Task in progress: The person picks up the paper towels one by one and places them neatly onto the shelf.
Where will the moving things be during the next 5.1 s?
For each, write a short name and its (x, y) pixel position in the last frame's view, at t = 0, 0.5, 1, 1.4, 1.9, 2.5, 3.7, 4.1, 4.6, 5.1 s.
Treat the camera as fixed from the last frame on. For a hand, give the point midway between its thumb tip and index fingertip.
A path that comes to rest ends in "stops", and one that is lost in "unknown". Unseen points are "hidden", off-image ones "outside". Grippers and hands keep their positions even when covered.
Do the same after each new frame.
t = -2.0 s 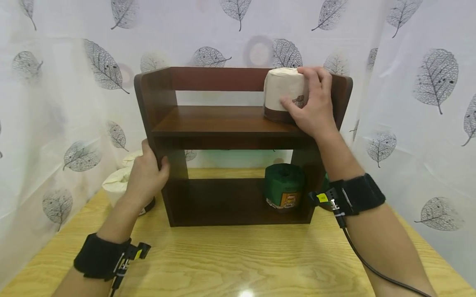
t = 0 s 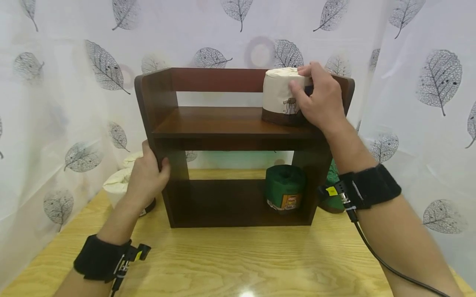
right hand: (297, 77) (295, 76) (298, 74) (308, 83) (330, 104) (363, 127) (322, 168) (321, 171) (321, 172) (323, 177)

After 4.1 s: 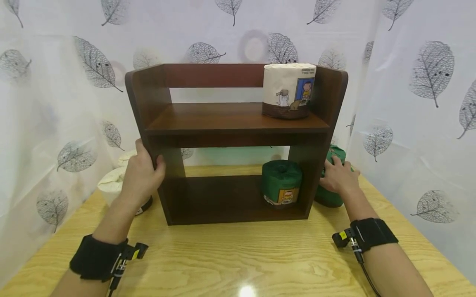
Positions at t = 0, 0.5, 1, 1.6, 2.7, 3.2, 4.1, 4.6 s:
green wrapped paper roll: (332, 186) (332, 186) (332, 190) (335, 184) (358, 141) (378, 119) (394, 109) (360, 119)
right hand: (316, 165) (317, 166) (318, 171) (321, 165) (359, 125) (386, 110) (392, 126) (366, 143)

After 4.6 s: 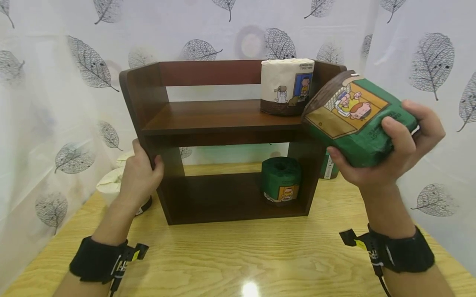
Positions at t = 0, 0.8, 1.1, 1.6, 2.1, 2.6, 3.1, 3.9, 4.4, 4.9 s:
green wrapped paper roll: (358, 120) (310, 144) (293, 154) (271, 169) (255, 181) (247, 194) (245, 202) (242, 197) (240, 196) (236, 188)
right hand: (365, 140) (314, 164) (296, 175) (274, 189) (256, 201) (245, 208) (239, 208) (252, 194) (250, 194) (239, 187)

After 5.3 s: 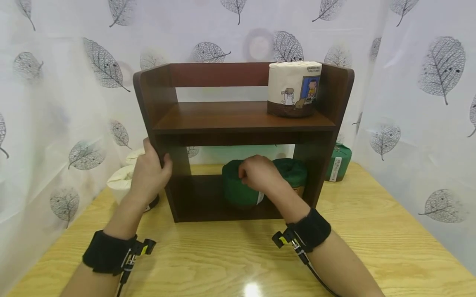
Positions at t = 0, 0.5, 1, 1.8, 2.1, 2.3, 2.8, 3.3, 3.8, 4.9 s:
right hand: (241, 180) (239, 171) (234, 175) (245, 171) (249, 168) (242, 170) (231, 174) (241, 170) (254, 172) (246, 165)

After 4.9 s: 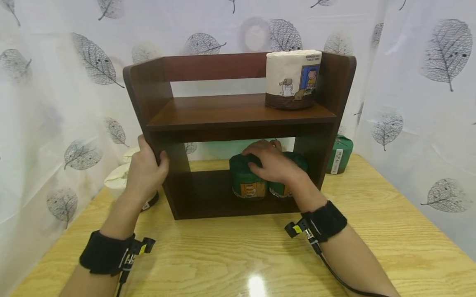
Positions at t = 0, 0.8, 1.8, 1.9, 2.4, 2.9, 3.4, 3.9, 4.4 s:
right hand: (245, 160) (247, 172) (254, 159) (258, 155) (290, 129) (373, 92) (386, 80) (365, 96) (336, 126)

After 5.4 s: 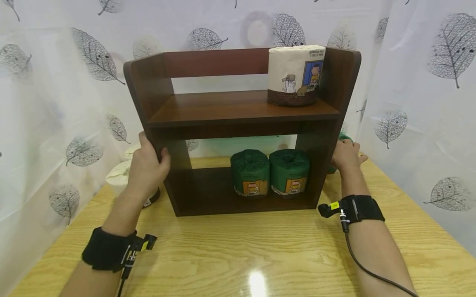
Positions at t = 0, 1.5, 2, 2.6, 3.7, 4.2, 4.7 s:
green wrapped paper roll: (340, 153) hidden hidden (339, 167) (360, 120) (395, 92) (419, 72)

